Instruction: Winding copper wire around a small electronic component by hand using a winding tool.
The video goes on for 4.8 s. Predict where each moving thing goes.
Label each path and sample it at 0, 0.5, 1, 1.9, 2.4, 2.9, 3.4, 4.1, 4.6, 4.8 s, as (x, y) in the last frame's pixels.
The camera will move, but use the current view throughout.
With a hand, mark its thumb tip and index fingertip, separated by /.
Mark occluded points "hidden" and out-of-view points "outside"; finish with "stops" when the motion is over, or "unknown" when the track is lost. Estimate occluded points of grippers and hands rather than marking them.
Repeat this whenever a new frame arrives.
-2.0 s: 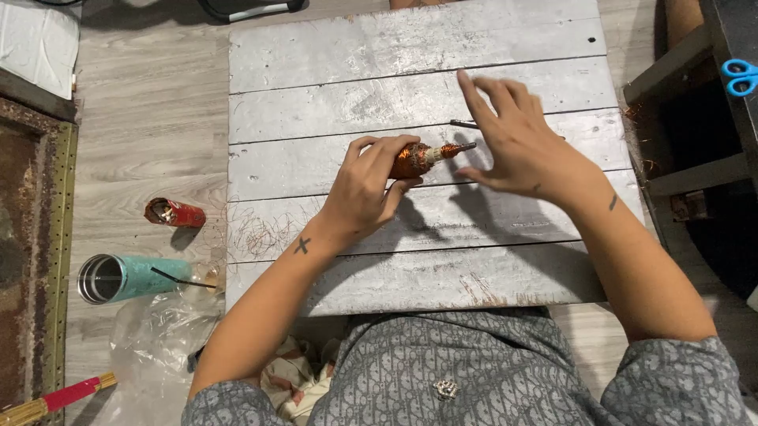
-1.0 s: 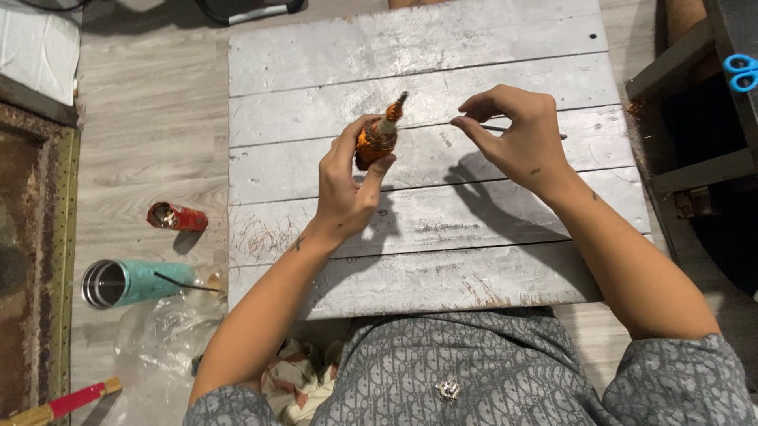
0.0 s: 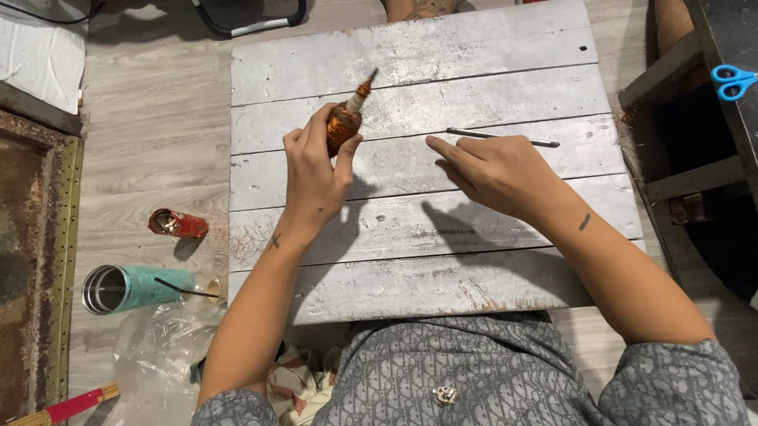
copper-wound component with metal shaft: (347, 118) (405, 157) (435, 177) (449, 192) (432, 170) (418, 158) (459, 210) (451, 196) (413, 167) (432, 188)
thin copper wire strand: (426, 142) (410, 200) (434, 168) (446, 157) (439, 216) (424, 194) (456, 164) (452, 176) (425, 217) (438, 175)
left hand: (361, 132)/(341, 103) (410, 167)/(398, 141) (426, 176)/(416, 176) (435, 189)/(435, 185) (417, 168)/(413, 172) (409, 160)/(403, 164) (444, 210)/(438, 210) (437, 192)/(434, 195) (398, 177)/(396, 164) (421, 181)/(420, 183)
right hand: (446, 154)/(436, 145) (426, 196)/(426, 202) (463, 183)/(459, 181) (462, 149)/(452, 149) (452, 212)/(442, 217) (447, 195)/(435, 199) (475, 159)/(463, 160) (470, 168)/(453, 170) (445, 218)/(440, 219) (458, 180)/(445, 174)

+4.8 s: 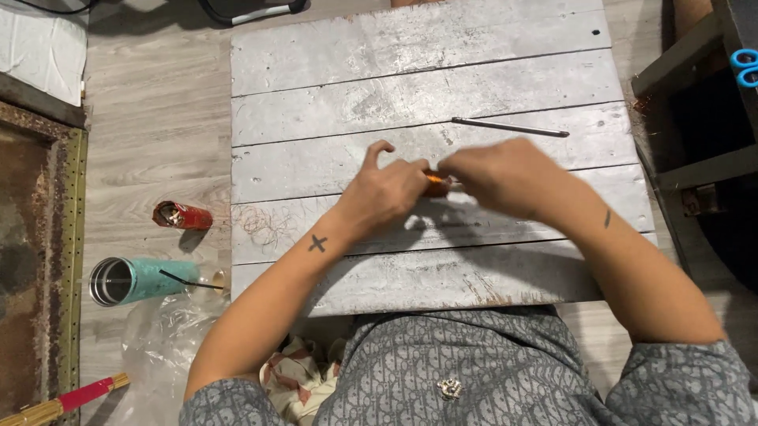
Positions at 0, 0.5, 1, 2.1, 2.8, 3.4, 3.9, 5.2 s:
copper-wound component with metal shaft: (435, 183) (416, 159) (445, 189) (418, 159) (420, 160) (423, 178) (445, 195) (419, 169)
thin copper wire strand: (441, 169) (427, 209) (447, 169) (424, 206) (431, 192) (437, 164) (443, 172) hidden
left hand: (423, 176)/(422, 178) (411, 164)/(397, 163) (435, 184)/(424, 191) (406, 159)/(397, 161) (413, 164)/(403, 164) (428, 180)/(410, 183) (433, 183)/(450, 177) (419, 178)/(424, 148)
right hand: (461, 174)/(448, 169) (446, 212)/(446, 220) (467, 172)/(464, 175) (447, 213)/(441, 210) (454, 201)/(442, 196) (466, 170)/(443, 161) (458, 165)/(455, 170) outside

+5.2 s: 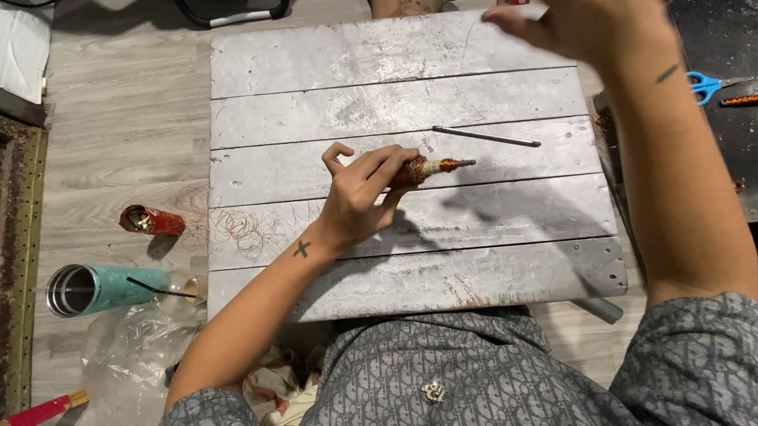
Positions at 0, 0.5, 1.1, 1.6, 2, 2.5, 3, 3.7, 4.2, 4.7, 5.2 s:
copper-wound component with metal shaft: (413, 172) (394, 159) (412, 182) (398, 157) (416, 180) (425, 188) (419, 185) (419, 180) (426, 188) (418, 178) (416, 177)
thin copper wire strand: hidden (422, 157) (414, 163) (414, 183) (425, 166) (441, 171) (431, 181) (428, 161) (440, 159) (451, 154) (423, 166)
left hand: (411, 181)/(420, 151) (407, 184)/(402, 136) (403, 182)/(408, 144) (400, 175)/(400, 133) (397, 173)/(419, 153) (415, 195)/(430, 173) (421, 194)/(424, 166) (412, 191)/(417, 166) (425, 196)/(443, 181) (416, 185)/(437, 170) (422, 185)/(427, 177)
right hand: (495, 14)/(520, 7) (431, 167)/(420, 175) (436, 158)/(424, 160) (429, 192)/(424, 191) (435, 166)/(439, 166) (446, 172)/(453, 162) (435, 182)/(437, 181) (434, 156)/(437, 153) (446, 168)/(443, 154) (464, 168)/(453, 143) (435, 160)/(424, 169)

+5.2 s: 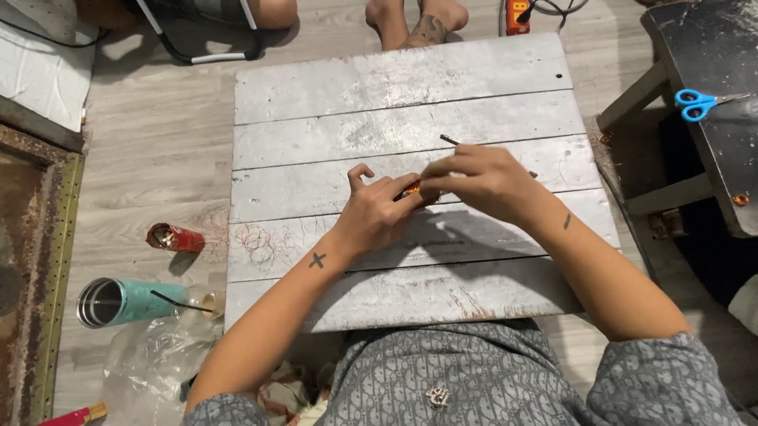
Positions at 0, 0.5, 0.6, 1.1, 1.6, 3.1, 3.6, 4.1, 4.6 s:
thin copper wire strand: (423, 181) (432, 158) (424, 164) (430, 174) (429, 166) (441, 190) (437, 180) stops
left hand: (423, 199)/(428, 192) (422, 198)/(433, 182) (423, 198)/(433, 182) (419, 195)/(431, 189) (421, 196)/(434, 187) (427, 201)/(436, 193) (426, 202)/(437, 198) (424, 206)/(445, 196) (424, 207)/(445, 197)
right hand: (434, 176)/(423, 184) (437, 154)/(435, 151) (433, 160)/(427, 160) (433, 177)/(434, 175) (428, 165)/(438, 170) (440, 188)/(445, 184) (442, 175)/(438, 171) (443, 174)/(450, 179) (448, 170)/(447, 180)

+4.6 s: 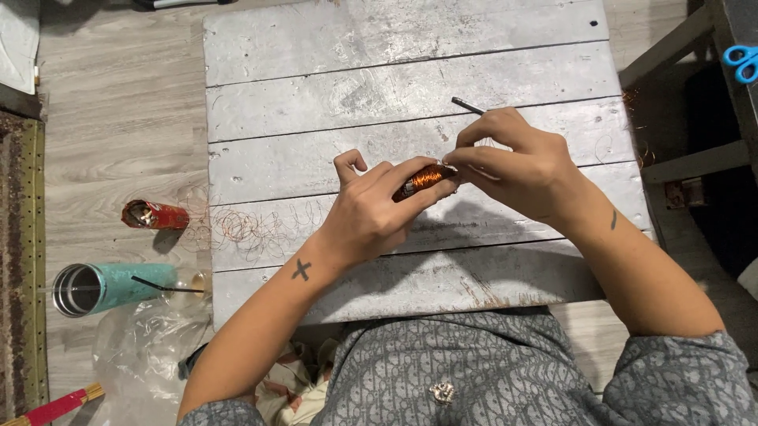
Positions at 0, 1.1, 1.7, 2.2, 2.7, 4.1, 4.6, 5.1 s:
copper-wound component with metal shaft: (429, 179) (431, 182) (432, 179) (438, 186) (451, 209) (439, 201) (426, 187) (398, 153)
thin copper wire strand: (448, 162) (464, 158) (455, 168) (450, 162) (458, 154) (479, 143) (484, 150) (481, 114)
left hand: (429, 193)/(453, 181) (426, 189)/(457, 180) (425, 186)/(457, 179) (440, 199)/(452, 195) (451, 217)/(470, 212) (436, 203)/(447, 178) (425, 193)/(435, 165) (418, 177)/(411, 129)
right hand: (458, 149)/(457, 162) (473, 146)/(472, 144) (468, 169)/(455, 163) (461, 166)/(452, 158) (465, 155)/(467, 164) (493, 128)/(470, 124) (496, 133)/(477, 138) (496, 120)/(473, 102)

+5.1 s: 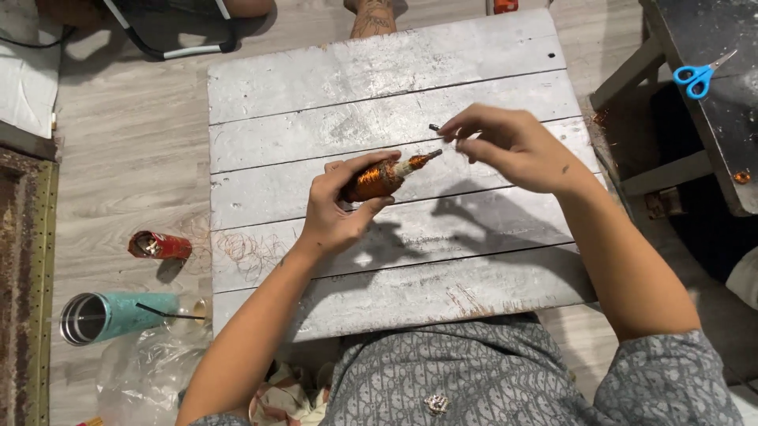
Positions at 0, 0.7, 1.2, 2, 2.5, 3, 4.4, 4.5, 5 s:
copper-wound component with metal shaft: (380, 179) (321, 134) (293, 124) (308, 133) (324, 141) (343, 157) (403, 178) (402, 179) (402, 184)
thin copper wire strand: (451, 142) (478, 130) (576, 166) (620, 231) hidden hidden hidden hidden hidden
left hand: (400, 200)/(390, 158) (340, 148)/(323, 119) (308, 137)/(293, 112) (322, 144)/(311, 118) (341, 157)/(326, 126) (359, 176)/(347, 137) (404, 196)/(400, 156) (403, 192)/(398, 157) (394, 193)/(397, 169)
right hand: (464, 147)/(443, 132) (493, 131)/(477, 128) (594, 167)/(583, 167) (636, 237)/(631, 232) (515, 196)/(490, 155) (394, 138)/(402, 131) (413, 198)/(414, 190) (411, 191)/(413, 185) (403, 177)/(407, 178)

